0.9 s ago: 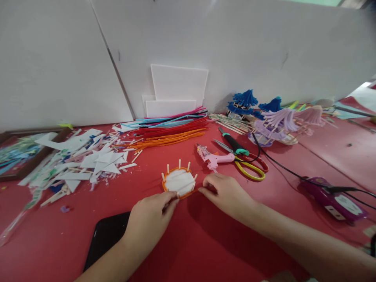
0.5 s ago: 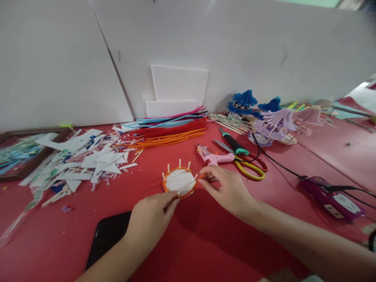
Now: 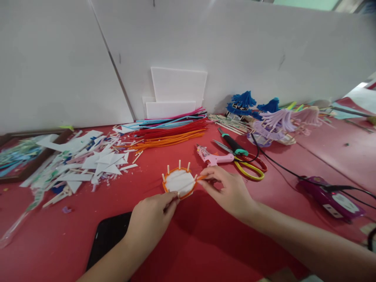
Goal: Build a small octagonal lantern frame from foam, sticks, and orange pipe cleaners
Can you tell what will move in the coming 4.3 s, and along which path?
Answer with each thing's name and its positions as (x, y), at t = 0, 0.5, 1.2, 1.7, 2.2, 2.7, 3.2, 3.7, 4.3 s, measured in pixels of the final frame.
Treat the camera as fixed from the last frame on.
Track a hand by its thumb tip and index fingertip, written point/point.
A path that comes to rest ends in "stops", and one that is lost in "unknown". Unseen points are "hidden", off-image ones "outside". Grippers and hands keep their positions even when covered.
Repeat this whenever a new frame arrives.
short orange pipe cleaner: (194, 187) (194, 189) (190, 198) (190, 200) (191, 201) (195, 198) (196, 194) (208, 216) (184, 161)
right hand: (202, 180)/(201, 177) (205, 183)/(200, 182) (198, 200)/(192, 201) (199, 205)/(192, 205) (197, 205)/(194, 206) (206, 201)/(198, 196) (206, 187)/(205, 192) (220, 188)/(221, 198) (200, 151)/(191, 148)

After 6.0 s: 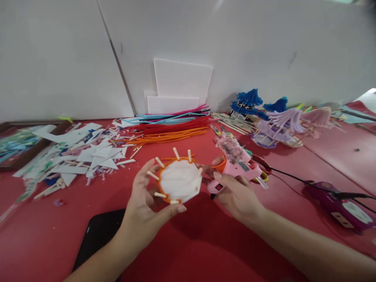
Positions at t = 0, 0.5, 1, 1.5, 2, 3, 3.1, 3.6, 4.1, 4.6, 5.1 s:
white octagonal foam lantern frame with sticks: (180, 180) (162, 173) (159, 171) (161, 171) (162, 172) (161, 172) (161, 172) (160, 171) (162, 172) (162, 171) (158, 167)
pink hot glue gun: (235, 160) (247, 182) (226, 198) (222, 199) (222, 199) (222, 199) (222, 200) (221, 200) (223, 194) (225, 189) (216, 159)
left hand: (183, 202)/(156, 167) (175, 189)/(148, 160) (172, 186)/(142, 156) (173, 187)/(143, 157) (173, 188)/(146, 158) (174, 186)/(146, 158) (174, 186)/(147, 158) (174, 184)/(148, 160) (176, 187)/(148, 158) (175, 188)/(147, 158) (169, 183)/(156, 170)
right hand: (214, 172)/(208, 170) (226, 185)/(221, 183) (220, 197)/(215, 195) (219, 196)/(216, 197) unknown

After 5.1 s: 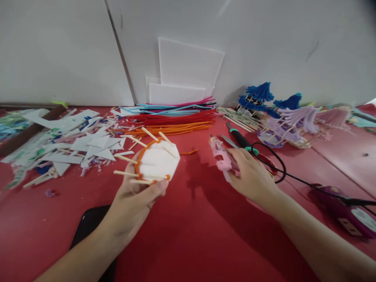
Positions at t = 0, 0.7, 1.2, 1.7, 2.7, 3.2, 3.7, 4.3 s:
white octagonal foam lantern frame with sticks: (158, 161) (163, 168) (168, 174) (176, 175) (184, 183) (183, 182) (184, 180) (185, 178)
short orange pipe cleaner: (184, 154) (191, 168) (197, 180) (204, 192) (196, 198) (193, 200) (190, 199) (187, 196)
left hand: (171, 180)/(156, 164) (175, 187)/(152, 159) (178, 192)/(160, 160) (181, 195)/(164, 162) (184, 204)/(179, 166) (185, 206)/(176, 163) (183, 200)/(170, 163) (186, 199)/(184, 180)
right hand: (228, 167)/(224, 157) (182, 152)/(180, 155) (213, 178)/(210, 178) (215, 193)/(201, 187) (214, 197)/(199, 201) (212, 200)/(198, 202) (205, 204)/(195, 203) (202, 203)/(192, 202)

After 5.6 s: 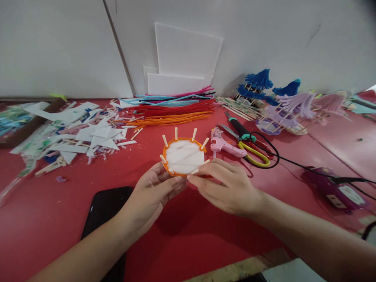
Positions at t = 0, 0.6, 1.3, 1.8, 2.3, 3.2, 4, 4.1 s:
white octagonal foam lantern frame with sticks: (183, 157) (180, 158) (167, 154) (165, 150) (164, 149) (164, 149) (171, 154) (171, 154)
short orange pipe cleaner: (186, 175) (189, 176) (187, 170) (191, 174) (186, 184) (188, 177) (182, 176) (182, 177)
left hand: (184, 175)/(182, 161) (186, 176)/(181, 159) (178, 170)/(168, 158) (175, 172)/(162, 155) (170, 171)/(159, 158) (174, 174)/(161, 155) (178, 174)/(170, 157) (178, 174)/(169, 157)
right hand: (197, 182)/(191, 181) (197, 179)/(194, 180) (199, 173)/(201, 173) (206, 177)/(204, 187) (192, 215)/(192, 210) (195, 181)/(179, 186) (181, 184)/(184, 191) (180, 184)/(183, 191)

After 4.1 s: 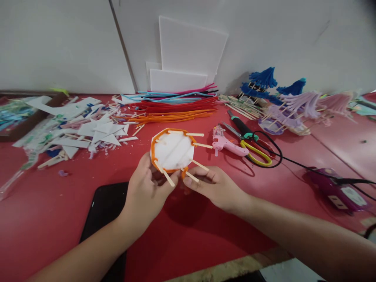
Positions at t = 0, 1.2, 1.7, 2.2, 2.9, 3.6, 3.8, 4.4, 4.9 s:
white octagonal foam lantern frame with sticks: (173, 150) (175, 153) (175, 150) (179, 153) (179, 154) (177, 147) (177, 147) (183, 151) (185, 153)
short orange pipe cleaner: (184, 173) (186, 172) (188, 170) (186, 172) (185, 171) (195, 181) (196, 182) (198, 187) (204, 190)
left hand: (180, 170)/(171, 153) (181, 173)/(172, 154) (184, 173)/(177, 155) (183, 174)/(181, 162) (185, 172)/(181, 159) (184, 171)/(177, 154) (185, 172)/(176, 156) (186, 176)/(182, 158) (188, 179)/(184, 162)
right hand: (182, 181)/(184, 188) (184, 177)/(189, 183) (187, 172)/(193, 180) (186, 173)/(195, 180) (196, 175)/(187, 175) (198, 170)/(202, 174) (195, 173)/(202, 156) (188, 175)/(193, 161) (190, 174)/(187, 167)

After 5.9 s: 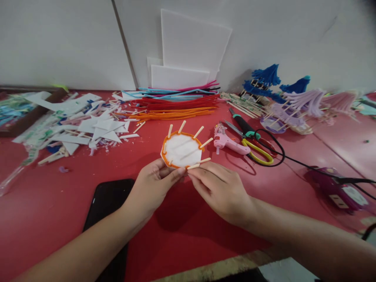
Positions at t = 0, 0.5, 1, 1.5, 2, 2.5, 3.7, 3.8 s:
white octagonal foam lantern frame with sticks: (182, 151) (184, 152) (181, 151) (187, 144) (182, 143) (180, 148) (182, 145) (182, 145)
short orange pipe cleaner: (187, 168) (187, 168) (189, 167) (191, 161) (186, 161) (185, 164) (187, 161) (188, 162)
left hand: (187, 168)/(184, 162) (183, 168)/(182, 160) (183, 166)/(180, 158) (178, 165)/(174, 156) (176, 164)/(175, 163) (188, 174)/(183, 155) (190, 163)/(189, 155) (191, 164)/(190, 155)
right hand: (194, 176)/(188, 176) (197, 171)/(192, 172) (195, 165)/(198, 163) (198, 161)/(198, 160) (191, 162)/(189, 162) (190, 165)/(188, 164) (195, 164)/(190, 165) (196, 165)/(191, 166)

